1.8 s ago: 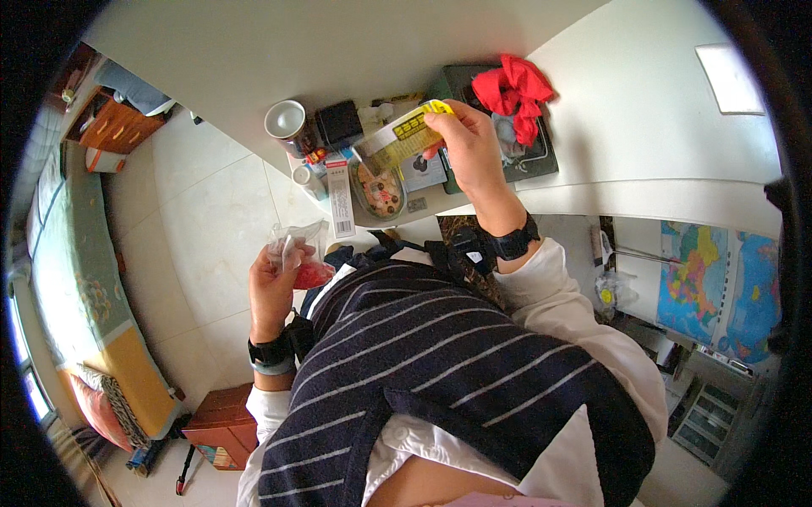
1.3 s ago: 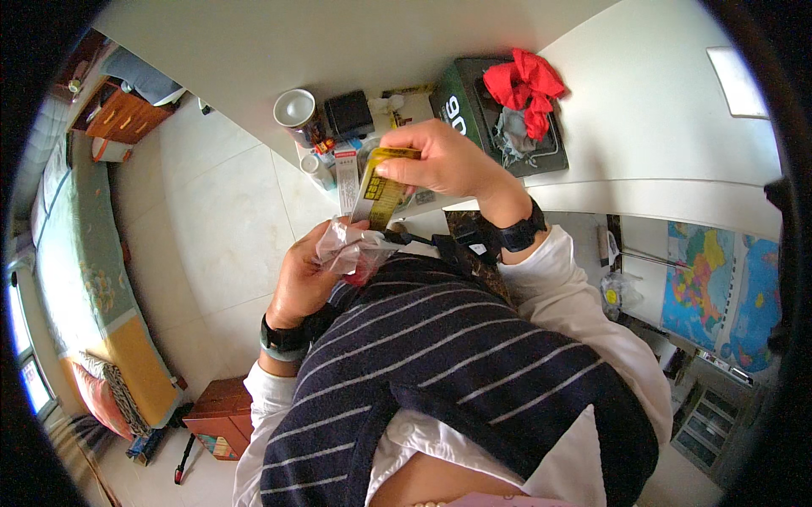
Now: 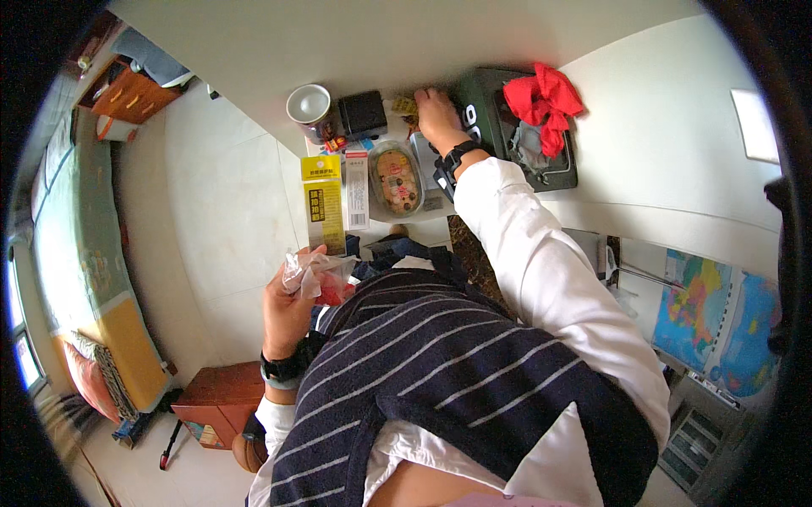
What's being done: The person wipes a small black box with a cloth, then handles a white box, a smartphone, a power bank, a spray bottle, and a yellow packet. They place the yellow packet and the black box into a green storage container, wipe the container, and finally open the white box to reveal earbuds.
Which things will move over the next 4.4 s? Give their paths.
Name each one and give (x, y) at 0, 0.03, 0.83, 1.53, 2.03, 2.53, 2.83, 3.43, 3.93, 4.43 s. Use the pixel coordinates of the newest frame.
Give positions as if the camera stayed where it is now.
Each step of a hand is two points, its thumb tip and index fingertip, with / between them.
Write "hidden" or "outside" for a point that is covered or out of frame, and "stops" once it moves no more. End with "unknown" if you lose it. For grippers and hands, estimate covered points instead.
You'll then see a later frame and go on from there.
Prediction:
clear plastic bag with red contents: (322, 279) (322, 280) (328, 268) (355, 254) (326, 260) (316, 277) (317, 274) (318, 277) (327, 277) (332, 268)
yellow packet: (324, 203) (322, 204) (335, 194) (342, 190) (306, 195) (287, 215) (289, 214) (289, 221) (311, 202) (318, 193)
yellow packet: (405, 108) (405, 108) (430, 101) (394, 196) (335, 219) (320, 233) (322, 232) (321, 238) (355, 230) (359, 223)
yellow packet: hidden hidden hidden hidden hidden (361, 103) (361, 103) (361, 105) (387, 184) (467, 206)
small black box: (363, 114) (363, 114) (363, 114) (363, 114) (363, 114) (408, 98) (434, 107) stops
left hand: (314, 272)/(320, 253) (314, 274)/(320, 255) (326, 261)/(330, 240) (357, 264)/(366, 243) (323, 251)/(327, 230) (309, 265)/(311, 244) (311, 265)/(314, 245) (311, 270)/(312, 250) (320, 268)/(330, 244) (324, 259)/(334, 240)
right hand: (421, 102)/(421, 94) (421, 102)/(421, 94) (435, 94)/(441, 82) (397, 173)/(368, 169) (345, 153)/(352, 131) (397, 116)/(416, 86) (393, 114)/(395, 102) (385, 106)/(387, 100) (396, 182)/(387, 177) (446, 203)/(461, 203)

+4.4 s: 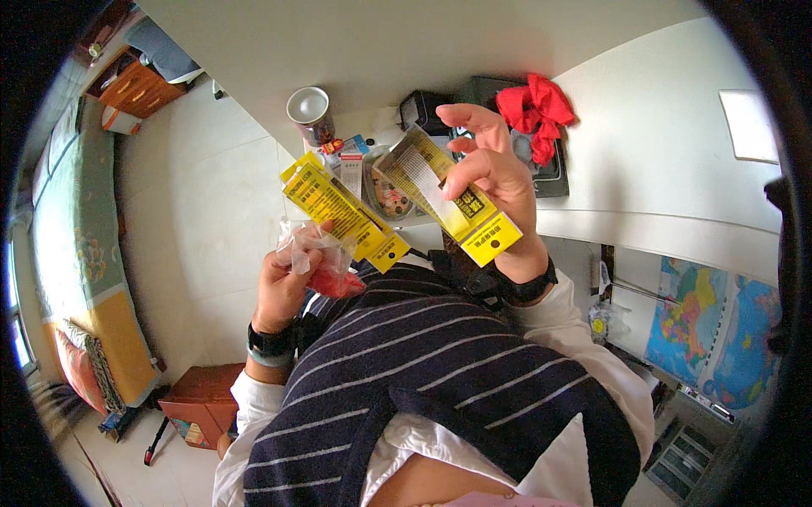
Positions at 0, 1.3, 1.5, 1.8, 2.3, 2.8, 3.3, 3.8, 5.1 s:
clear plastic bag with red contents: (322, 261) (319, 265) (319, 264) (318, 263) (322, 262) (322, 259) (322, 259) (323, 258) (292, 227)
yellow packet: (351, 219) (345, 223) (345, 223) (346, 224) (350, 222) (351, 221) (351, 221) (354, 219) (366, 260)
yellow packet: (450, 194) (509, 183) (493, 153) (462, 132) (448, 129) (446, 129) (443, 130) (354, 163) (320, 216)
left hand: (316, 251)/(327, 234) (308, 249)/(313, 228) (307, 249)/(313, 229) (309, 250)/(315, 230) (314, 252)/(322, 246) (315, 250)/(324, 234) (313, 249)/(324, 234) (317, 249)/(331, 238) (303, 221)/(316, 208)
right hand: (433, 195)/(447, 195) (501, 195)/(465, 202) (475, 148)/(437, 151) (455, 142)/(421, 136) (445, 142)/(421, 145) (446, 142)/(418, 147) (442, 142)/(415, 147) (386, 197)/(398, 191) (339, 240)/(339, 212)

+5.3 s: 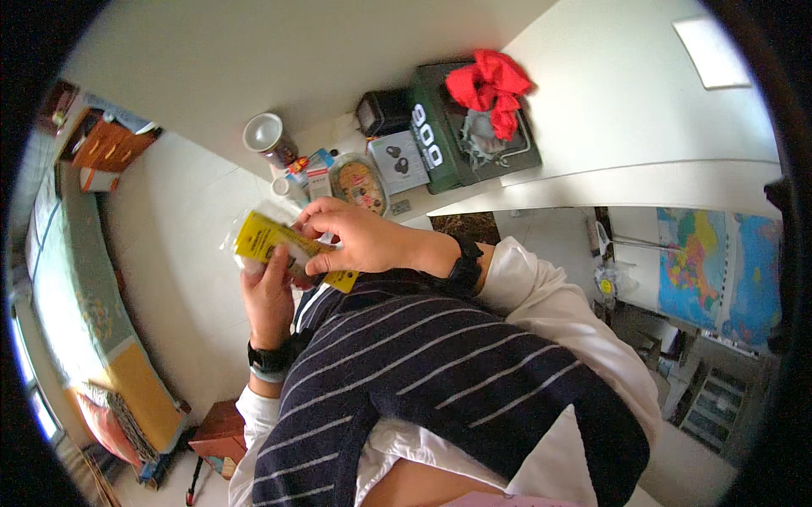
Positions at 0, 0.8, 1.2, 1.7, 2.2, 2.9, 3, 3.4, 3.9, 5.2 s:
clear plastic bag with red contents: (254, 248) (257, 246) (254, 246) (243, 262) (237, 261) (224, 275) (225, 275) (229, 271) (306, 185) (374, 158)
yellow packet: (332, 273) (329, 274) (329, 277) (320, 286) (317, 282) (304, 290) (305, 290) (307, 289) (365, 242) hidden
yellow packet: (274, 245) (282, 252) (281, 253) (269, 267) (265, 264) (249, 276) (250, 276) (253, 272) (337, 197) (400, 148)
small black box: (384, 112) (384, 112) (384, 112) (376, 109) (339, 108) (265, 129) (261, 130) (272, 128) (431, 112) (352, 265)
black lid with clear window: (368, 114) (368, 114) (368, 114) (354, 110) (335, 104) (259, 114) (255, 115) (267, 115) (451, 103) (453, 240)
red cloth: (490, 86) (540, 72) (351, 171) (335, 172) stops
left hand: (277, 246)/(278, 233) (278, 252)/(284, 237) (278, 254)/(283, 234) (272, 269)/(278, 251) (270, 262)/(281, 245) (259, 275)/(265, 256) (258, 275)/(265, 256) (259, 271)/(267, 253) (338, 199)/(335, 186) (334, 304)/(336, 223)
right hand: (315, 263)/(311, 235) (547, 71)/(548, 60) (377, 159)/(376, 138) (362, 125)/(375, 109) (355, 115)/(375, 91) (270, 120)/(290, 116) (266, 123)/(289, 114) (277, 119)/(295, 115) (464, 118)/(460, 117) (434, 303)/(411, 201)

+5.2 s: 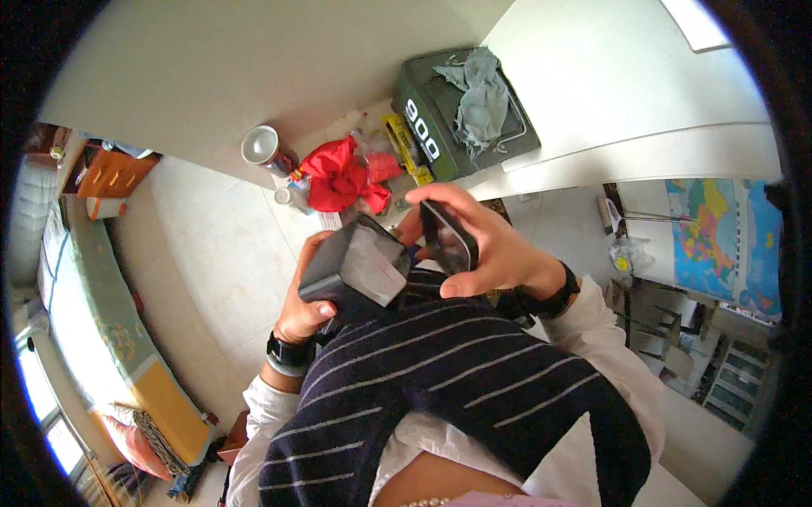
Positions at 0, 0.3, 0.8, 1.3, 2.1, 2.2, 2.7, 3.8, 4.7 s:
small black box: (355, 269) (341, 267) (339, 252) (331, 259) (334, 253) (334, 253) (325, 248) (293, 253) (340, 256)
black lid with clear window: (448, 237) (480, 114) (479, 123) stops
thin translucent plastic wrap: (374, 260) (336, 262) (356, 243) (428, 208) (416, 223) (393, 228) (452, 203) hidden (393, 256)
white printed card: (383, 276) (360, 275) (370, 247) (336, 259) (344, 253) (335, 262) (414, 228) hidden hidden
black foam insert: hidden hidden hidden (340, 222) (337, 216) (335, 224) (330, 246) (462, 171) (370, 256)
left hand: (341, 308)/(339, 227) (297, 267)/(328, 226) (353, 303)/(310, 211) (329, 313)/(306, 211) (354, 304)/(302, 205) (353, 300)/(302, 211) (338, 300)/(302, 208) (279, 264)/(266, 196) (353, 309)/(319, 214)
right hand: (438, 300)/(407, 200) (456, 132)/(488, 87) (366, 259)/(361, 229) (479, 167)/(455, 118) (381, 248)/(390, 225) (369, 265)/(371, 245) (418, 219)/(385, 199) (471, 196)/(468, 114) (384, 282)/(373, 242)

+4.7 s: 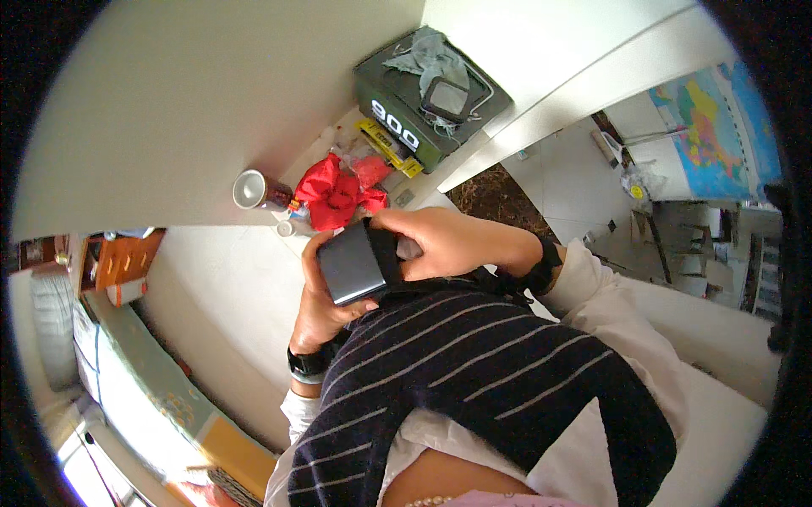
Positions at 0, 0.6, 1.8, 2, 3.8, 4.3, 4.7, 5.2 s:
small black box: (357, 264) (416, 295) (655, 187) (661, 155) (655, 135) (645, 177) (661, 225) (617, 230)
thin translucent plastic wrap: (407, 248) hidden (666, 244) (681, 214) hidden hidden hidden hidden
black foam insert: (386, 255) (431, 300) (679, 230) (692, 210) hidden hidden hidden hidden
left hand: (385, 309)/(327, 231) (405, 331)/(423, 260) (653, 209)/(652, 202) (663, 175)/(659, 168) (660, 152)/(645, 143) (658, 192)/(634, 177) (677, 235)/(648, 225) (638, 252)/(606, 237)
right hand: (407, 275)/(384, 242) (443, 333)/(423, 324) (677, 236)/(672, 233) (695, 218)/(691, 212) (631, 172)/(630, 174) (624, 139)/(619, 142) (617, 190)/(611, 194) (582, 202)/(575, 207)

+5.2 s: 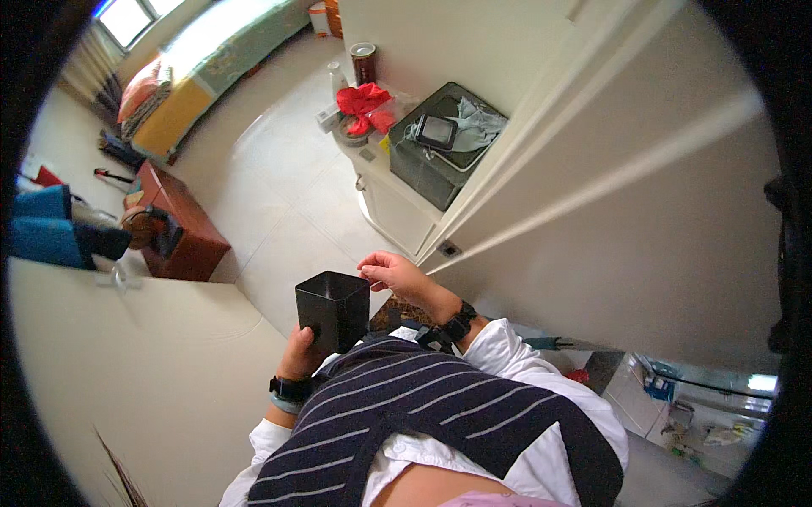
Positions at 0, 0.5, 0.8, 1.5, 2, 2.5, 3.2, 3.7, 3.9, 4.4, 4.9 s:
yellow packet: (384, 144) (384, 144) (384, 144) (384, 144) (384, 144) (412, 113) (408, 108) (378, 64) (332, 25) (300, 31) (288, 51)
small black box: (332, 311) (285, 155) (273, 114) (284, 89) (289, 87) (288, 85) (289, 80) (292, 78) (299, 78) (294, 70) (290, 73)
left hand: (301, 331)/(326, 309) (256, 157)/(286, 156) (252, 117)/(277, 116) (259, 89)/(287, 91) (264, 83)/(294, 87) (263, 81)/(295, 86) (264, 75)/(299, 80) (267, 78)/(300, 74) (274, 80)/(306, 71) (277, 84)/(306, 59) (272, 87)/(305, 59)
right hand: (363, 268)/(359, 270) (354, 149)/(354, 151) (382, 97)/(393, 97) (398, 108)/(407, 114) (396, 112)/(401, 116) (408, 134)/(419, 139) (406, 127)/(421, 128) (391, 83)/(404, 79) (339, 45)/(357, 38) (290, 57)/(318, 39) (299, 63)/(303, 57)

